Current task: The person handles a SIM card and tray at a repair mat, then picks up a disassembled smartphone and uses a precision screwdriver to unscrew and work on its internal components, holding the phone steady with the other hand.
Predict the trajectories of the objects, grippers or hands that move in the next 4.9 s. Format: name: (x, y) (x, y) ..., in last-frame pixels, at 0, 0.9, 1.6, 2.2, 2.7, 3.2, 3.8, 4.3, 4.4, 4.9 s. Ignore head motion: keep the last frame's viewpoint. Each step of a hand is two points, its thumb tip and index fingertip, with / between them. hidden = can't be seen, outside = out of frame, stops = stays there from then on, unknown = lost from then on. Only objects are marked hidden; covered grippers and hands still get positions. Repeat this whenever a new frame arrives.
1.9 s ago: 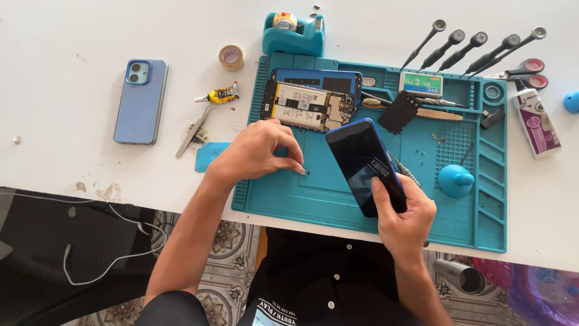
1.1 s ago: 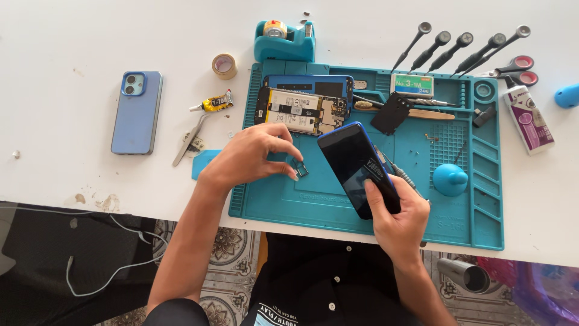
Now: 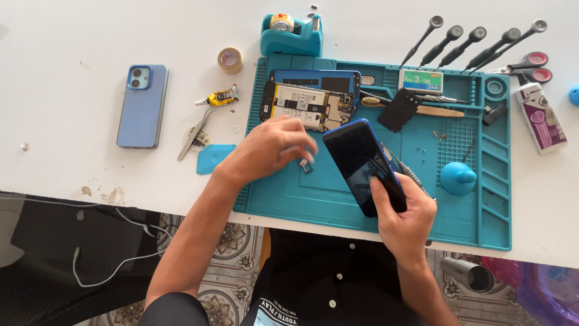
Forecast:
blue smartphone with black screen: (364, 168) (368, 157) (370, 158) (372, 158) (374, 157) (374, 156) (373, 166) (377, 172) (378, 172) (384, 170)
SIM tray: (306, 166) (311, 158) stops
left hand: (313, 158)/(315, 152) (313, 158)/(306, 148) (321, 172)/(318, 153) (320, 170)/(311, 154) (322, 168)/(315, 155) (323, 174)/(317, 153) (243, 132)/(247, 116) (259, 154)/(247, 133) (262, 154)/(248, 133) (321, 176)/(306, 146)
right hand: (373, 180)/(378, 172) (376, 168)/(380, 162) (379, 168)/(382, 163) (380, 170)/(383, 164) (383, 169)/(385, 163) (384, 169)/(386, 162) (382, 178)/(387, 170) (386, 184)/(390, 176) (387, 185)/(391, 176) (393, 183)/(397, 174)

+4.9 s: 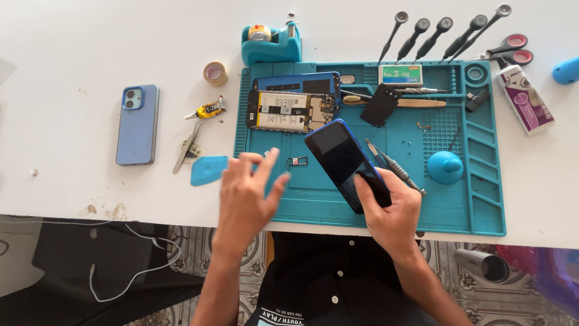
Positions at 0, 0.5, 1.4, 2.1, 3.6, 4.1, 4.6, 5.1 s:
small white SIM card: hidden hidden (298, 169) (300, 168) (298, 168) (302, 169) (297, 172) (293, 154)
left hand: (289, 176)/(274, 148) (287, 180)/(275, 157) (299, 177)/(294, 167) (298, 171)/(291, 167) (291, 159)/(284, 162) (293, 173)/(303, 168) (298, 173)/(289, 168) (291, 156)/(285, 156)

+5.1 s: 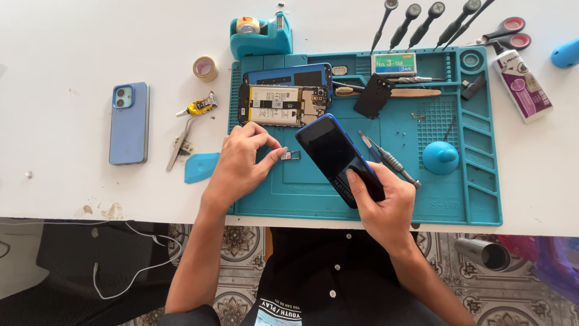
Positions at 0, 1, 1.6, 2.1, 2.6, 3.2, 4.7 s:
blue smartphone with black screen: (340, 160) (337, 159) (336, 158) (325, 161) stops
SIM tray: (290, 156) (287, 149) (287, 145) (278, 149) (280, 150) stops
small white SIM card: (285, 149) (282, 155) (285, 153) (269, 151) (270, 149) (274, 148) (276, 147)
left hand: (283, 152)/(277, 152) (281, 165)/(280, 150) (291, 157)/(279, 144) (274, 155)/(272, 146) (274, 152)/(273, 138) (274, 159)/(267, 147) (286, 161)/(271, 140)
right hand: (350, 173)/(352, 164) (346, 171)/(350, 162) (347, 169)/(350, 162) (335, 171)/(340, 162) stops

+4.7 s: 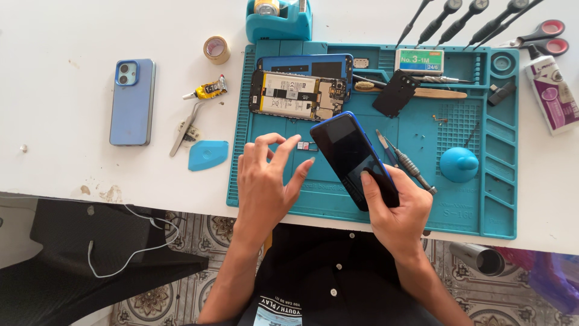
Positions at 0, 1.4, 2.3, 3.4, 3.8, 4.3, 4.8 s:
blue smartphone with black screen: (355, 161) (391, 175) (385, 173) (383, 174) (382, 175) (370, 178) (363, 170)
SIM tray: (308, 146) (308, 167) (308, 172) (308, 171) (308, 164) (313, 167) (309, 146)
small white SIM card: (300, 145) (308, 164) (315, 171) (314, 168) (314, 159) (319, 161) (314, 142)
left hand: (311, 161)/(296, 137) (318, 176)/(314, 158) (307, 179)/(301, 162) (302, 171)/(296, 169) (303, 163)/(294, 165) (303, 167)/(303, 167) (299, 148)/(301, 146)
right hand: (365, 174)/(372, 165) (416, 183)/(400, 173) (411, 183)/(398, 171) (407, 184)/(396, 170) (407, 187)/(394, 168) (392, 188)/(383, 166) (383, 182)/(387, 150)

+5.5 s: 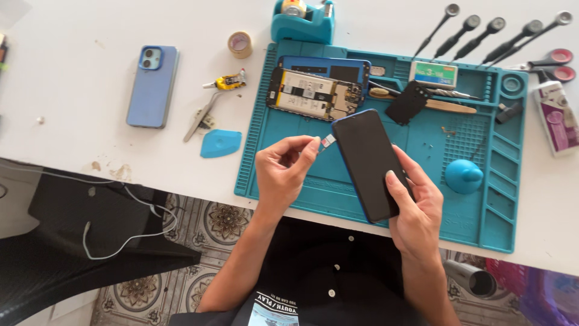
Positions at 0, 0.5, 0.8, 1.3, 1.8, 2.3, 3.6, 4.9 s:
blue smartphone with black screen: (371, 166) (372, 168) (370, 169) (369, 171) (369, 172) (369, 169) (366, 174) (363, 185)
left hand: (316, 144)/(317, 139) (316, 146)/(316, 143) (317, 146)/(317, 144) (315, 146)/(318, 141) (314, 147)/(316, 143) (316, 147)/(317, 142) (316, 151)/(318, 145) (329, 161)/(328, 142)
right hand: (391, 176)/(393, 147) (394, 177)/(393, 148) (391, 178)/(391, 149) (389, 180)/(392, 151) (390, 181)/(392, 151) (389, 180)/(393, 150) (386, 186)/(388, 154) (388, 190)/(378, 161)

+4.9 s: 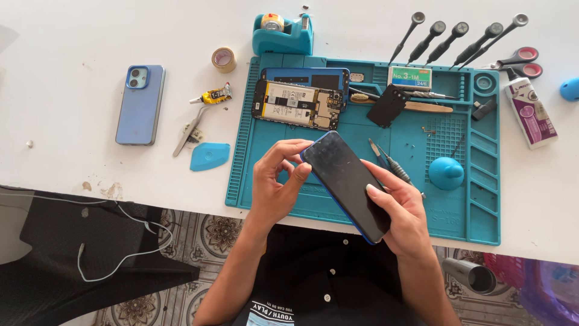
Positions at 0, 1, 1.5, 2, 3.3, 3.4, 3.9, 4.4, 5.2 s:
blue smartphone with black screen: (347, 187) (342, 185) (340, 187) (341, 185) (348, 189) (348, 190) (343, 177) (320, 196) (111, 128)
left hand: (312, 165)/(310, 147) (310, 161)/(307, 145) (303, 159)/(303, 150) (306, 166)/(305, 145) (309, 164)/(310, 147) (308, 165)/(309, 148) (320, 173)/(306, 129) (307, 183)/(322, 146) (145, 135)/(76, 100)
right hand: (372, 190)/(362, 163) (371, 190)/(362, 160) (356, 205)/(359, 166) (358, 200)/(359, 161) (372, 196)/(362, 163) (371, 196)/(361, 163) (360, 187)/(365, 154) (304, 268)/(339, 189) (351, 227)/(343, 211)

